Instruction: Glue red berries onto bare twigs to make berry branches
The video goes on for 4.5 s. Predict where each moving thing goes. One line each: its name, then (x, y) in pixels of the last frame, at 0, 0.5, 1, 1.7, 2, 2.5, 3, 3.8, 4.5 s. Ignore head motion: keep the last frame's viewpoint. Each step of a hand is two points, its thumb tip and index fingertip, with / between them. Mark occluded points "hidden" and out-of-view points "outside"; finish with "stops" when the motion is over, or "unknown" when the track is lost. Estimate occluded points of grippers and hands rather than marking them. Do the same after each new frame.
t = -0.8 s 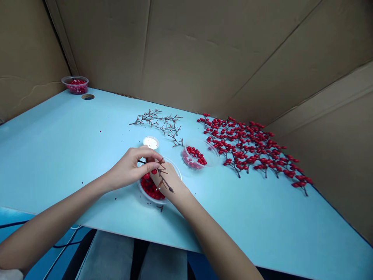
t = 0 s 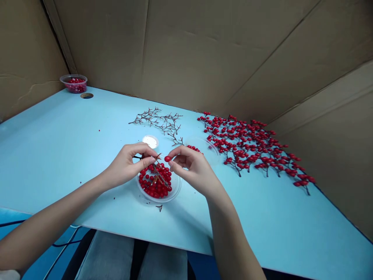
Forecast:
brown twig with red berries: (155, 166) (156, 166) (155, 165) (154, 164) (153, 164) (154, 163) (153, 163) (146, 153) (150, 153)
red berry: (167, 159) (165, 159) (164, 160) (160, 159) (160, 158) (158, 158) (158, 158) (153, 143) (154, 142)
left hand: (155, 158)/(157, 161) (155, 160)/(157, 165) (155, 159)/(156, 164) (154, 157)/(152, 164) (154, 157)/(152, 164) (154, 157)/(151, 164) (154, 157)/(151, 164) (148, 146)/(145, 151) (150, 148)/(150, 151)
right hand: (169, 161)/(168, 161) (166, 163)/(166, 162) (164, 163)/(161, 160) (160, 161)/(157, 159) (159, 160)/(156, 158) (159, 159)/(156, 158) (158, 159)/(156, 157) (147, 176)/(144, 177) (156, 169)/(153, 171)

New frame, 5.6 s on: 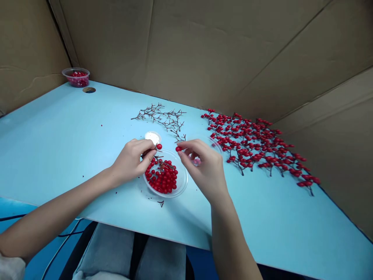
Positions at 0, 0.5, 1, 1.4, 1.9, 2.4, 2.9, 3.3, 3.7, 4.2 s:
brown twig with red berries: (154, 156) (157, 157) (157, 157) (157, 158) (159, 161) (159, 162) (159, 162) (150, 147) (156, 158) (161, 166)
red berry: (159, 146) (160, 148) (159, 148) (160, 149) (163, 153) (163, 154) (163, 153) hidden hidden hidden
red berry: (178, 149) (165, 155) (163, 155) (162, 156) (163, 161) (162, 160) (163, 160) hidden hidden hidden
left hand: (154, 150)/(152, 157) (155, 152)/(152, 160) (154, 152)/(152, 160) (155, 152)/(152, 161) (158, 154)/(154, 162) (158, 155)/(154, 163) (158, 155)/(154, 163) (150, 139)/(147, 144) (156, 152)/(153, 157) (159, 157)/(155, 165)
right hand: (180, 151)/(175, 150) (168, 156)/(164, 157) (165, 156)/(162, 157) (164, 156)/(162, 158) (164, 160)/(163, 163) (163, 161)/(163, 163) (164, 161)/(164, 160) (172, 161)/(167, 164) (166, 165)/(163, 165) (169, 162)/(166, 161)

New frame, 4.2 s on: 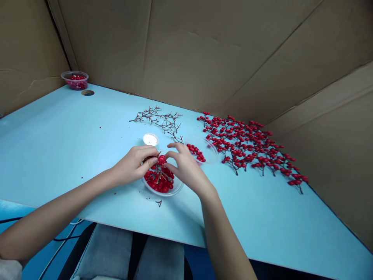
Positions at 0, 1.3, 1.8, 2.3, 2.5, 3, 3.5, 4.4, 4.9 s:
brown twig with red berries: (159, 166) (161, 172) (160, 171) (160, 171) (160, 170) (160, 169) (155, 156) stops
left hand: (157, 157)/(153, 165) (158, 165)/(152, 174) (158, 164)/(150, 173) (158, 163)/(150, 173) (159, 163)/(152, 172) (159, 163)/(152, 172) (156, 150)/(154, 158) (153, 147)/(149, 157) (155, 152)/(158, 154)
right hand: (167, 163)/(164, 161) (168, 165)/(160, 164) (166, 165)/(158, 164) (166, 164)/(158, 162) (165, 163)/(158, 159) (165, 162)/(162, 160) (171, 164)/(167, 165) (176, 156)/(176, 156) (176, 154)/(176, 153)

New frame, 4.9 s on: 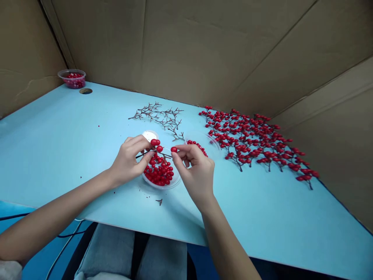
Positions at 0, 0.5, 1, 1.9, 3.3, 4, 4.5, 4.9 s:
brown twig with red berries: (154, 152) (155, 156) (154, 159) (155, 165) (155, 166) (154, 163) (146, 145) (147, 146)
red berry: (174, 150) (172, 164) (166, 171) (167, 160) (162, 161) (162, 157) (153, 139) (152, 139)
left hand: (152, 150)/(156, 152) (155, 154)/(153, 158) (156, 158)/(156, 158) (156, 163)/(152, 167) (157, 163)/(152, 168) (154, 158)/(150, 161) (147, 144)/(142, 145) (147, 143)/(143, 148)
right hand: (175, 152)/(175, 151) (171, 167)/(165, 169) (167, 171)/(165, 170) (168, 161)/(164, 157) (163, 161)/(157, 160) (168, 156)/(159, 149) (159, 171)/(155, 174) (165, 166)/(163, 167)

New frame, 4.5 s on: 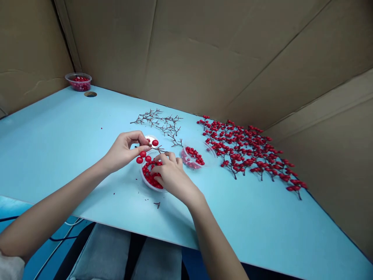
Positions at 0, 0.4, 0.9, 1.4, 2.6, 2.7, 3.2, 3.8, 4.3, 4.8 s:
brown twig with red berries: (149, 148) (149, 149) (153, 156) (151, 152) (155, 161) stops
red berry: (155, 143) (155, 143) (158, 151) (155, 147) (159, 155) stops
red berry: hidden hidden (163, 160) (175, 160) (161, 162) stops
left hand: (150, 147)/(145, 148) (149, 147)/(145, 151) (152, 152)/(149, 157) (149, 149)/(148, 154) (154, 157)/(151, 162) stops
right hand: (158, 174)/(155, 177) (164, 170)/(162, 170) (164, 161)/(162, 159) (173, 160)/(166, 154) (160, 162)/(161, 165) (160, 162)/(161, 165) (159, 163)/(161, 167) (159, 162)/(161, 167) (159, 162)/(161, 167) (161, 164)/(160, 163)

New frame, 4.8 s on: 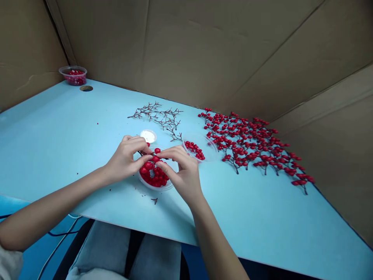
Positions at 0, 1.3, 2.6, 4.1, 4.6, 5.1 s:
red berry: hidden hidden hidden hidden (167, 152) (158, 155)
left hand: (152, 152)/(148, 157) (153, 153)/(148, 158) (152, 153)/(147, 159) (152, 149)/(154, 151) (150, 151)/(152, 153) (149, 150)/(150, 156)
right hand: (157, 159)/(156, 158) (157, 158)/(155, 161) (157, 159)/(154, 163) (164, 165)/(161, 163) (169, 152)/(166, 152) (160, 157)/(156, 157)

